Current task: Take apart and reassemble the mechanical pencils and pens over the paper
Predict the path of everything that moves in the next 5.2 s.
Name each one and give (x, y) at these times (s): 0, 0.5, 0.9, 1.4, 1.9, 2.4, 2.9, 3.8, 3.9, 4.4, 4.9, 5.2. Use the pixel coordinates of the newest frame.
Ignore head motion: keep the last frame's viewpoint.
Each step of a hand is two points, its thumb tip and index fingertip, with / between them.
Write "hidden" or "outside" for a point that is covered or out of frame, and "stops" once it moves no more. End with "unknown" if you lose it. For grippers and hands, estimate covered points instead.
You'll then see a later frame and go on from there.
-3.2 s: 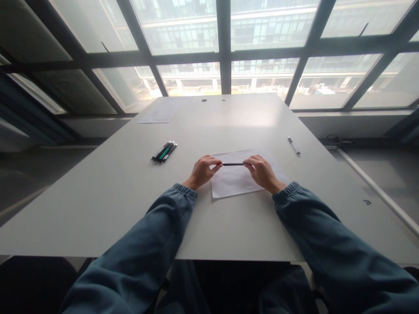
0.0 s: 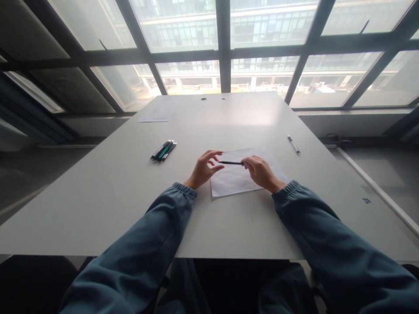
left hand: (225, 166)/(223, 154) (218, 156)/(215, 171) (221, 159)/(217, 171) (223, 162)/(221, 164) (224, 165)/(223, 161) (217, 156)/(218, 161) (221, 158)/(217, 172) (226, 166)/(221, 155) (224, 163)/(220, 155) (218, 156)/(217, 172) (220, 157)/(216, 174) (221, 158)/(217, 173)

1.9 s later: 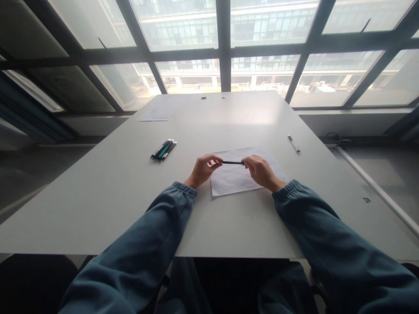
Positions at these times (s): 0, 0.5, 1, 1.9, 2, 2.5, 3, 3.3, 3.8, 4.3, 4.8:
left hand: (224, 164)/(223, 160) (217, 155)/(218, 160) (221, 157)/(217, 171) (226, 165)/(221, 154) (224, 162)/(220, 154) (218, 155)/(217, 171) (220, 156)/(216, 173) (221, 157)/(217, 172) (223, 160)/(220, 165) (223, 163)/(221, 163) (220, 157)/(222, 162)

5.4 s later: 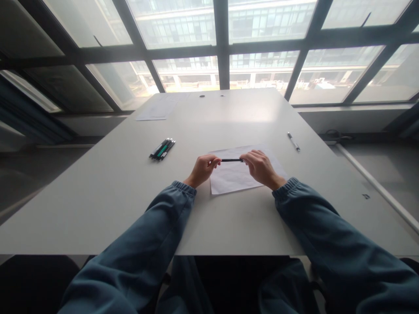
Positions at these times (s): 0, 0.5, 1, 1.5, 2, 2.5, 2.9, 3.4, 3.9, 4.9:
black mechanical pencil: (233, 160) (234, 158) (245, 156) (261, 159) (262, 160) (258, 152) (258, 155) (255, 160) (252, 163) (251, 162)
left hand: (222, 158)/(219, 167) (219, 156)/(217, 167) (221, 159)/(225, 165) (218, 156)/(221, 158) (223, 167)/(224, 158) (229, 181)/(231, 165) stops
right hand: (245, 159)/(240, 162) (246, 154)/(244, 153) (253, 148)/(252, 152) (275, 140)/(271, 150) (273, 138)/(267, 146) (277, 137)/(257, 146) (250, 153)/(247, 151) (238, 160)/(246, 167) (238, 165)/(244, 168) (239, 166)/(244, 168)

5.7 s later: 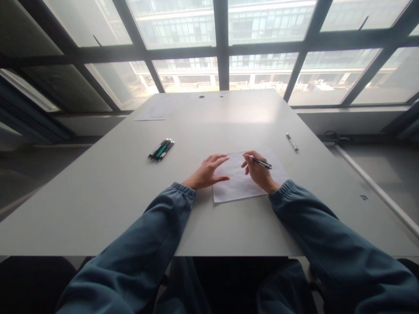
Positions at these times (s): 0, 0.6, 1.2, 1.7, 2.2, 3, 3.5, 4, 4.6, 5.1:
black mechanical pencil: (259, 162) (242, 168) (227, 150) (224, 150) (250, 137) (290, 145) stops
left hand: (230, 179)/(231, 159) (240, 188)/(247, 179) (236, 179)/(237, 158) (234, 179)/(235, 154) (233, 175)/(235, 160) (228, 172)/(231, 169) stops
right hand: (245, 155)/(244, 159) (243, 166)/(236, 156) (241, 160)/(239, 160) (236, 165)/(237, 170) (260, 150)/(259, 155) (296, 154)/(296, 156) (295, 151)/(296, 154) stops

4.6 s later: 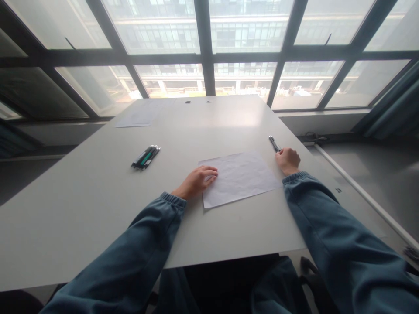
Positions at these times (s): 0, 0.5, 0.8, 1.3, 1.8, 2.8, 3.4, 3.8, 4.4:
left hand: (217, 177)/(220, 177) (217, 177)/(220, 176) (217, 178)/(219, 176) (217, 178)/(220, 176) (217, 178)/(220, 176) (214, 180)/(218, 172) (208, 173)/(210, 166) (161, 153)/(161, 150) (155, 159)/(152, 160)
right hand: (279, 153)/(279, 155) (279, 152)/(279, 154) (279, 153)/(279, 154) (281, 153)/(281, 155) (278, 153)/(284, 153) (237, 160)/(234, 163) (232, 168)/(230, 171) (233, 167)/(229, 167) unknown

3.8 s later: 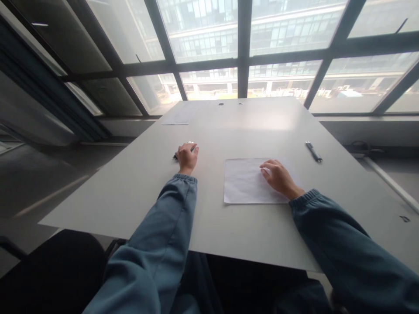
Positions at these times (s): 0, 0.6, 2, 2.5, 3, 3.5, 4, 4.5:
dark green mechanical pencil: (181, 151) (181, 152) (236, 155) (246, 160) (251, 160) stops
left hand: (197, 148)/(197, 146) (191, 153)/(188, 154) (239, 156)/(238, 159) (241, 160)/(240, 157) (236, 162)/(234, 159) (235, 163)/(236, 161) stops

